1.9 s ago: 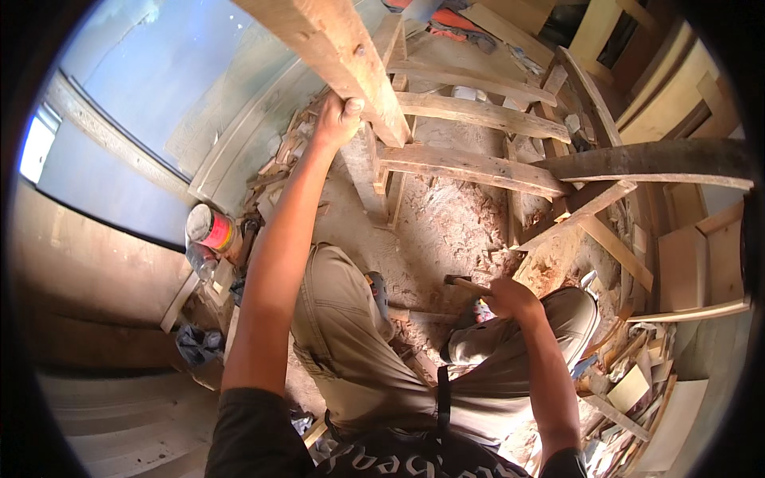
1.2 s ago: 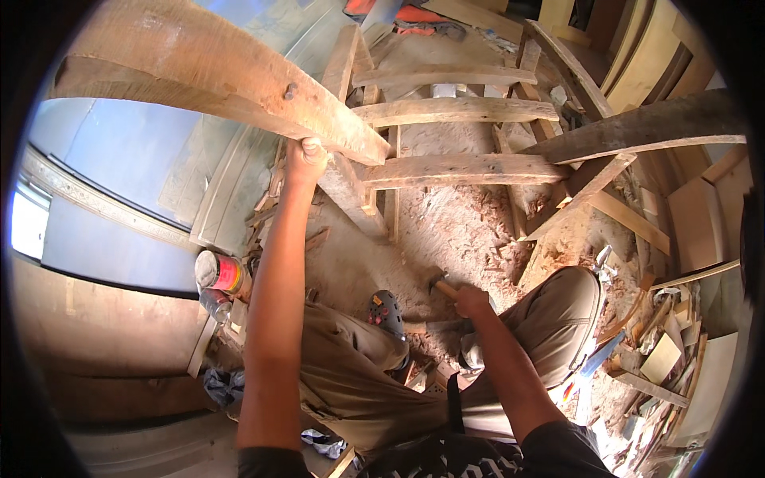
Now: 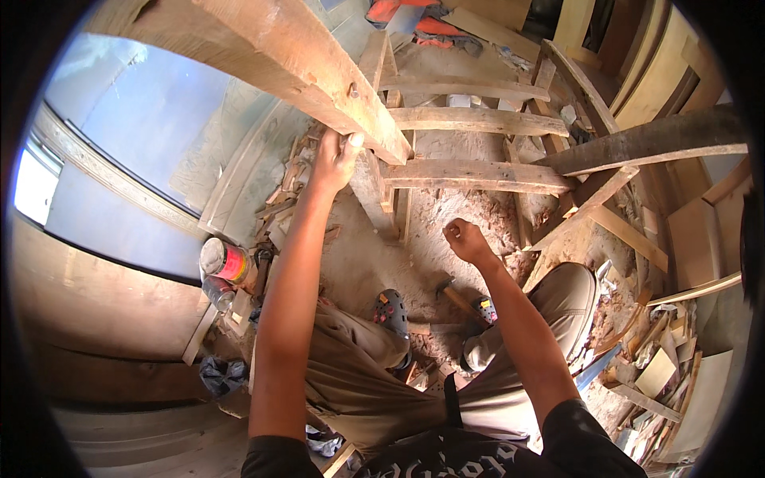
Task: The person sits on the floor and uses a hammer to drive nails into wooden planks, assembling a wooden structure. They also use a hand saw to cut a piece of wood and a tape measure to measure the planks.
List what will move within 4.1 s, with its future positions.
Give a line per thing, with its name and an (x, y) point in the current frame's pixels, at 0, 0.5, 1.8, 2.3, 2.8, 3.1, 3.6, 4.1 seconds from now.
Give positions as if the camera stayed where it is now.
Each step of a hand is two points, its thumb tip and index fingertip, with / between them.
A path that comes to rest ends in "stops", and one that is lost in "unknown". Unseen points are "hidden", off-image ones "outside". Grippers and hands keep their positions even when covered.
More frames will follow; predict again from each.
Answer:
metal nail: (383, 184) (322, 221) hidden hidden hidden hidden hidden hidden
metal nail: hidden hidden hidden hidden (308, 349) (303, 311) (405, 240) (409, 142)
left hand: (359, 134)/(355, 116) (252, 249)/(259, 241) (370, 357)/(365, 352) (357, 359)/(356, 358) (303, 351)/(308, 346) (293, 324)/(292, 316) (400, 248)/(394, 241) (355, 244)/(346, 238)
right hand: (445, 231)/(450, 230) (328, 230)/(336, 236) (352, 312)/(367, 302) (358, 308)/(369, 297) (349, 311)/(362, 300) (306, 312)/(308, 292) (416, 226)/(416, 221) (412, 145)/(411, 141)

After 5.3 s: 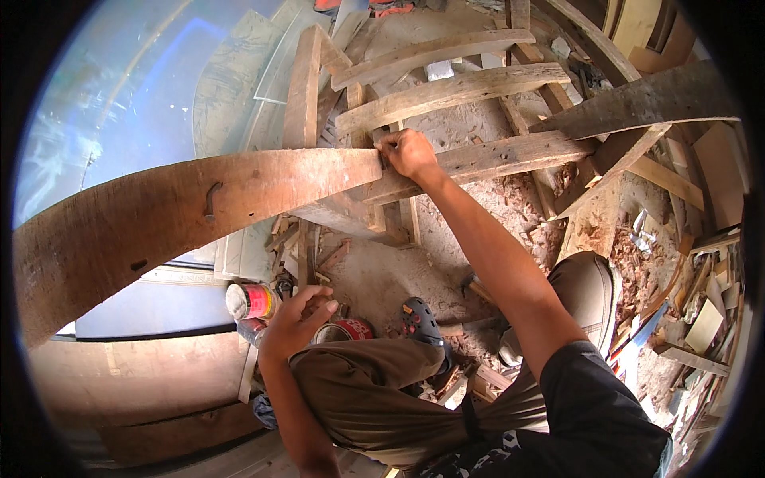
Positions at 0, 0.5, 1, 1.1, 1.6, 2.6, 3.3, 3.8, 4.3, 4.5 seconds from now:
claw hammer with wooden handle: (478, 289) (478, 289) (478, 289) (478, 289) (478, 289) (478, 289) (489, 307) (489, 322) (500, 191) (444, 127)
metal nail: (380, 155) (380, 157) (382, 137) (376, 140) (364, 137) (459, 267) (455, 294) (447, 260) (436, 222) (454, 196)
left hand: (332, 306)/(329, 296) (330, 306)/(327, 296) (342, 305)/(337, 292) (363, 302)/(358, 285) (433, 248)/(424, 232) (462, 274)/(456, 266) (455, 303)/(450, 301) (434, 188)/(429, 187) (431, 226)/(424, 215) (450, 205)/(445, 196)
right hand: (381, 147)/(380, 144) (382, 146)/(383, 144) (383, 129)/(383, 128) (376, 131)/(375, 130) (371, 144)/(367, 133) (463, 265)/(464, 263) (502, 319)/(510, 312) (499, 338)/(515, 338) (493, 238)/(510, 243) (461, 174)/(474, 169)

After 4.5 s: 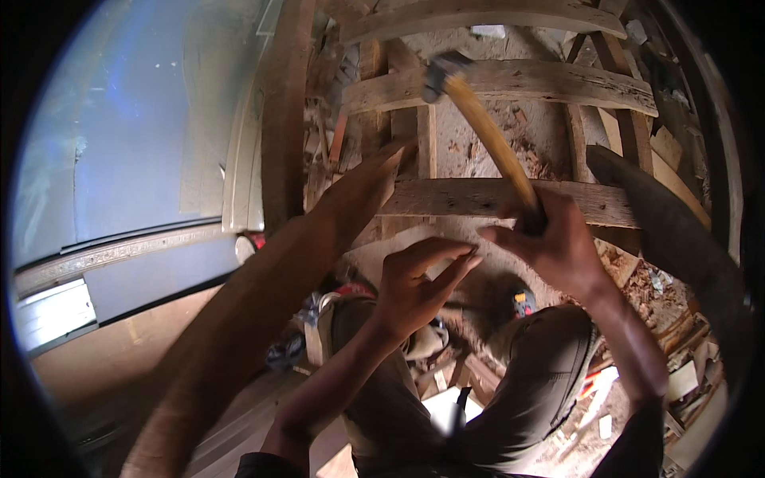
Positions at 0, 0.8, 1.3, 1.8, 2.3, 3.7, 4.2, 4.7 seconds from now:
claw hammer with wooden handle: (488, 137) (475, 243) (476, 118) (426, 104) (418, 101) (470, 79) (473, 184) (456, 162)
metal nail: (477, 252) (457, 309) (450, 178) (420, 157) (413, 166) (406, 142) stops
left hand: (468, 263)/(466, 250) (450, 300)/(450, 289) (433, 186)/(444, 176) (418, 167)/(424, 153) (414, 171)/(418, 158) (399, 138)/(404, 143) (398, 137)/(405, 140) (402, 145)/(404, 146)
right hand: (493, 234)/(510, 221) (458, 316)/(467, 319) (450, 165)/(448, 171) (421, 152)/(421, 158) (416, 149)/(419, 159) (457, 128)/(461, 141) (471, 230)/(476, 231) (459, 222)/(461, 214)

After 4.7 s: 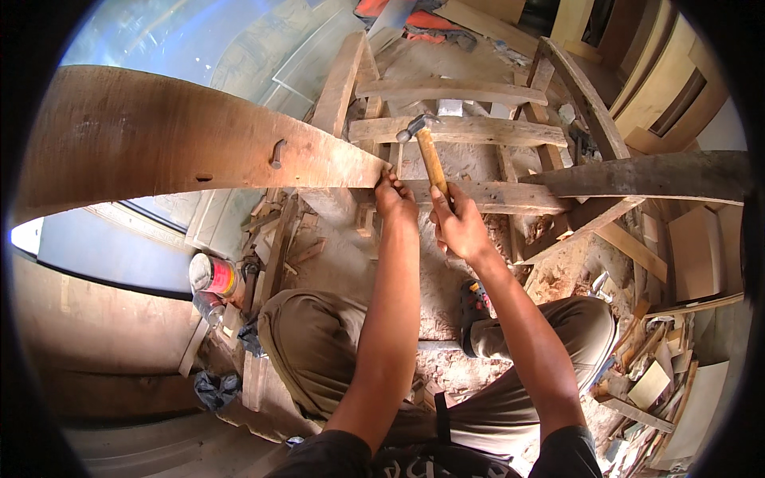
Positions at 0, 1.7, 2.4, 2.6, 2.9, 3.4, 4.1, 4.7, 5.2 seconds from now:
claw hammer with wooden handle: (432, 161) (430, 189) (432, 183) (436, 177) (449, 178) (452, 181) (441, 179) (431, 186) (430, 188)
metal nail: (388, 168) (392, 175) (394, 182) (395, 184) (396, 172) (398, 174) (393, 172) stops
left hand: (384, 174)/(386, 172) (382, 179)/(387, 174) (378, 204)/(381, 201) (390, 186)/(396, 184) (388, 172)/(395, 169) stops
right hand: (435, 191)/(432, 199) (434, 214)/(437, 225) (431, 209)/(434, 218) (435, 206)/(437, 215) (445, 203)/(446, 214) (448, 204)/(450, 215) (440, 211)/(442, 222) (434, 216)/(436, 226) (433, 220)/(435, 224)

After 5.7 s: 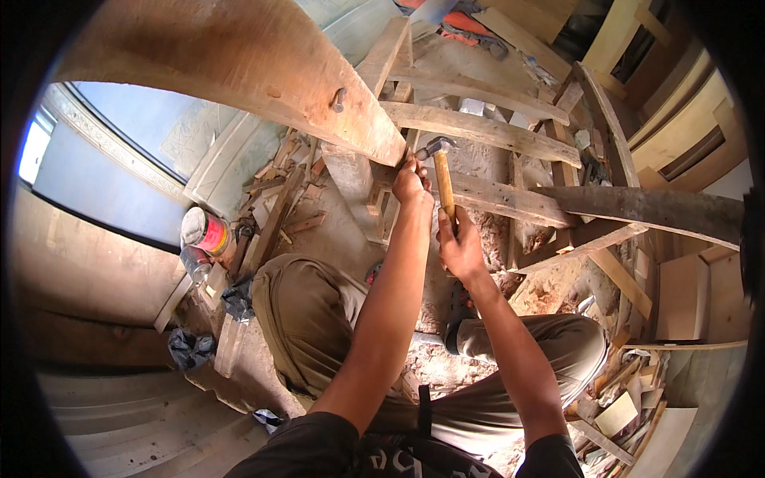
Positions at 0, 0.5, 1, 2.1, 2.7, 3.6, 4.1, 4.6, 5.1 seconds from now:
claw hammer with wooden handle: (445, 182) (466, 172) (437, 192) (443, 182) (456, 182) (472, 181) (463, 183) (453, 187) (460, 177)
left hand: (409, 157)/(415, 155) (390, 173)/(398, 173) (318, 137)/(311, 62) (302, 152)/(337, 83) (311, 145)/(345, 81) (302, 148)/(335, 83) (302, 150)/(340, 84) stops
right hand: (444, 213)/(445, 219) (457, 200)/(451, 211) (427, 217)/(426, 226) (439, 207)/(436, 217) (451, 204)/(439, 217) (451, 206)/(440, 220) (440, 209)/(433, 224) (435, 213)/(429, 229) (442, 207)/(434, 217)

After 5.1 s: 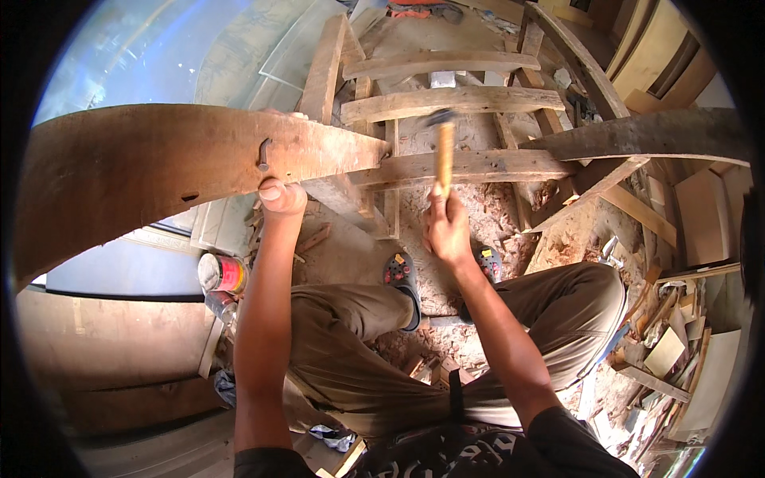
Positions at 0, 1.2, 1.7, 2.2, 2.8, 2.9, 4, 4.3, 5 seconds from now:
claw hammer with wooden handle: (445, 155) (447, 161) (410, 181) (448, 156) (410, 182) (406, 185) (430, 157) (425, 232) (422, 174)
left hand: (260, 195)/(288, 111) (248, 190)/(282, 113) (264, 174)/(284, 101) (261, 178)/(282, 105) (268, 182)/(288, 107) (263, 182)/(282, 107) (265, 182)/(287, 110) (269, 182)/(296, 113) (274, 186)/(292, 122)
right hand: (434, 191)/(430, 202) (436, 193)/(429, 208) (421, 194)/(418, 207) (425, 184)/(420, 200) (408, 207)/(414, 219) (403, 211)/(411, 223) (429, 194)/(441, 203) (451, 225)/(464, 201) (449, 184)/(470, 161)

